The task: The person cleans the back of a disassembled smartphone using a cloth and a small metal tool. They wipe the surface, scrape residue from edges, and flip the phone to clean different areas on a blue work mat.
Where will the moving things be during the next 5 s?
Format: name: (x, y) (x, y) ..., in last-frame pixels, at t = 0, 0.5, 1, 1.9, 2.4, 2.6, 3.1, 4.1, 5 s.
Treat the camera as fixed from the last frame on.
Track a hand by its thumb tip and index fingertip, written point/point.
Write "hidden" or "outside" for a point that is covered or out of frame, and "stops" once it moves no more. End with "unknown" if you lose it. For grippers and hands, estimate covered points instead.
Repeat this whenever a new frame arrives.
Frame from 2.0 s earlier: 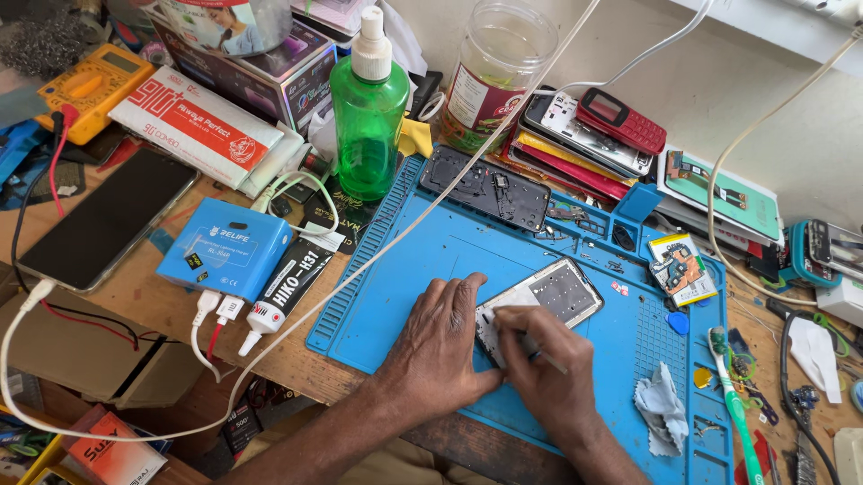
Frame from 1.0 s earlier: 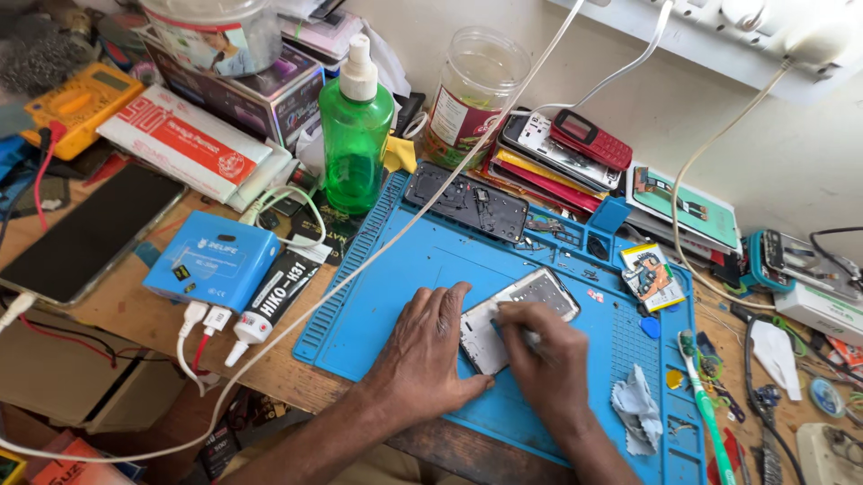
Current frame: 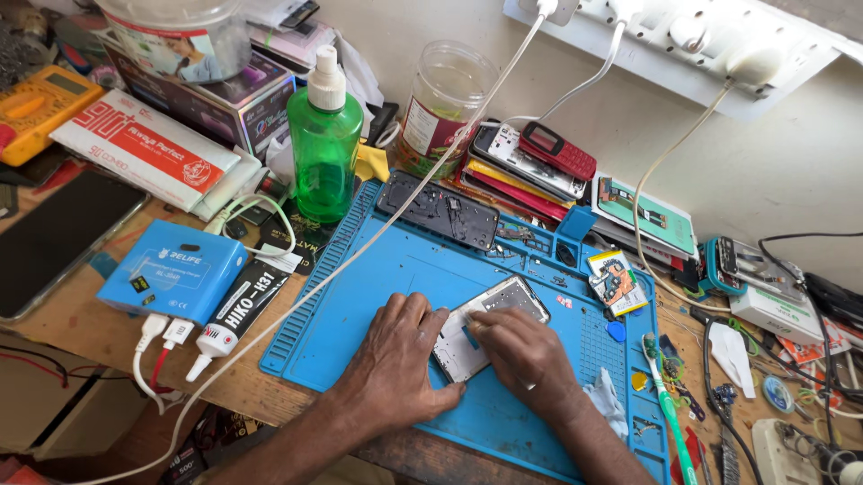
disassembled smartphone frame: (489, 327) (488, 328) (485, 328) (484, 328) (486, 331) (486, 331) (483, 331) (480, 347) (477, 353)
thin metal scraping tool: (523, 377) (530, 374) (550, 330) (560, 315) (565, 307) (559, 298) (544, 303) (604, 388) (604, 388)
light blue cleaning cloth: (607, 401) (607, 401) (607, 401) (607, 401) (607, 401) (607, 401) (607, 401) (624, 407) (434, 306)
left hand: (456, 390)/(441, 322) (458, 385)/(441, 319) (456, 388)/(440, 323) (455, 391)/(442, 317) (456, 392)/(442, 318) (456, 392)/(441, 321) (455, 392)/(439, 322) (424, 374)/(437, 295) (423, 388)/(449, 362)
right hand: (480, 337)/(478, 328) (483, 337)/(480, 325) (503, 322)/(499, 311) (519, 300)/(520, 294) (526, 290)/(525, 286) (526, 287)/(525, 282) (518, 289)/(519, 288) (619, 423)/(633, 391) (446, 306)/(456, 296)

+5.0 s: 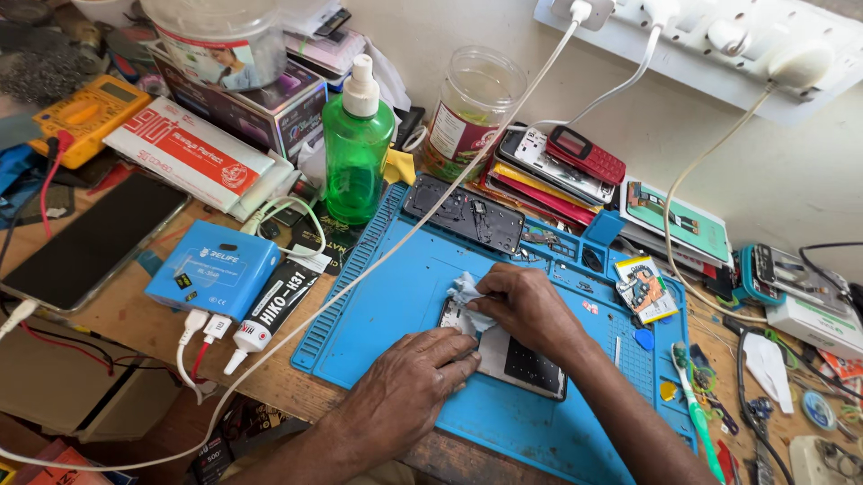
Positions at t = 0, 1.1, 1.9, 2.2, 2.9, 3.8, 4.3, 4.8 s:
disassembled smartphone frame: (503, 353) (500, 350) (511, 353) (508, 356) (496, 347) (497, 354) (551, 329) (500, 349)
light blue cleaning cloth: (469, 302) (629, 406) (459, 306) (450, 344) (485, 371) (529, 472) (658, 390) (610, 363)
left hand: (449, 385)/(475, 361) (459, 389)/(477, 321) (435, 362)/(445, 265) (431, 365)/(447, 270) (438, 367)/(460, 277) (455, 376)/(496, 300) (537, 354)/(543, 307) (465, 295)/(539, 307)
right hand: (472, 306)/(482, 297) (627, 406)/(636, 405) (430, 346)/(459, 310) (414, 393)/(440, 345) (468, 426)/(494, 373) (553, 462)/(543, 433) (618, 411)/(635, 375) (584, 373)/(593, 348)

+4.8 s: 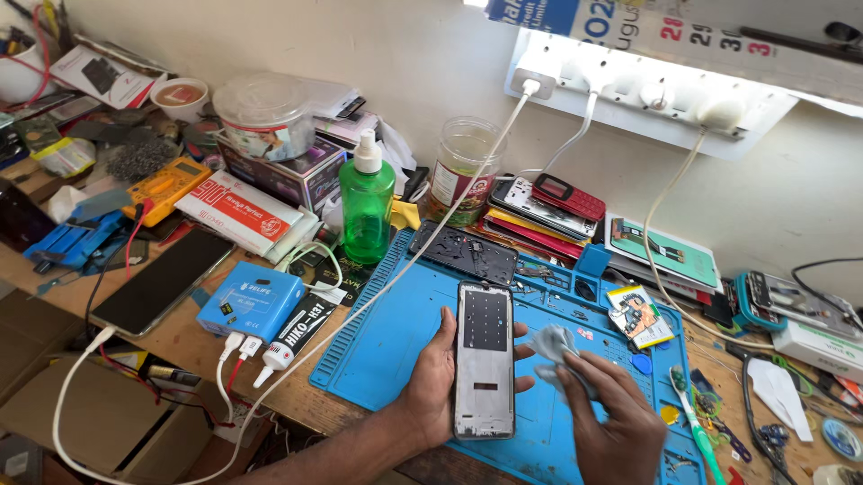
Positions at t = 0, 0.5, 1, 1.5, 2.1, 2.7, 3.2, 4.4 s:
disassembled smartphone frame: (484, 361) (488, 373) (479, 379) (484, 377) (483, 375) (485, 389) stops
thin metal scraping tool: (605, 397) (605, 397) (605, 397) (605, 397) (605, 397) (586, 372) (593, 388) hidden
light blue cleaning cloth: (556, 353) (479, 301) (546, 325) (617, 398) (677, 395) stops
left hand: (443, 309)/(509, 317) (457, 325)/(507, 328) (451, 317)/(504, 320) (451, 315)/(483, 294) (438, 310)/(469, 296) (461, 330)/(457, 305) (562, 367)/(582, 368) (557, 419)/(558, 407)
right hand: (557, 378)/(566, 356) (449, 397)/(489, 313) (552, 347)/(552, 311) (613, 434)/(624, 413) (629, 432)/(635, 404) (620, 436)/(597, 375) (601, 420)/(599, 363) (570, 429)/(582, 421)

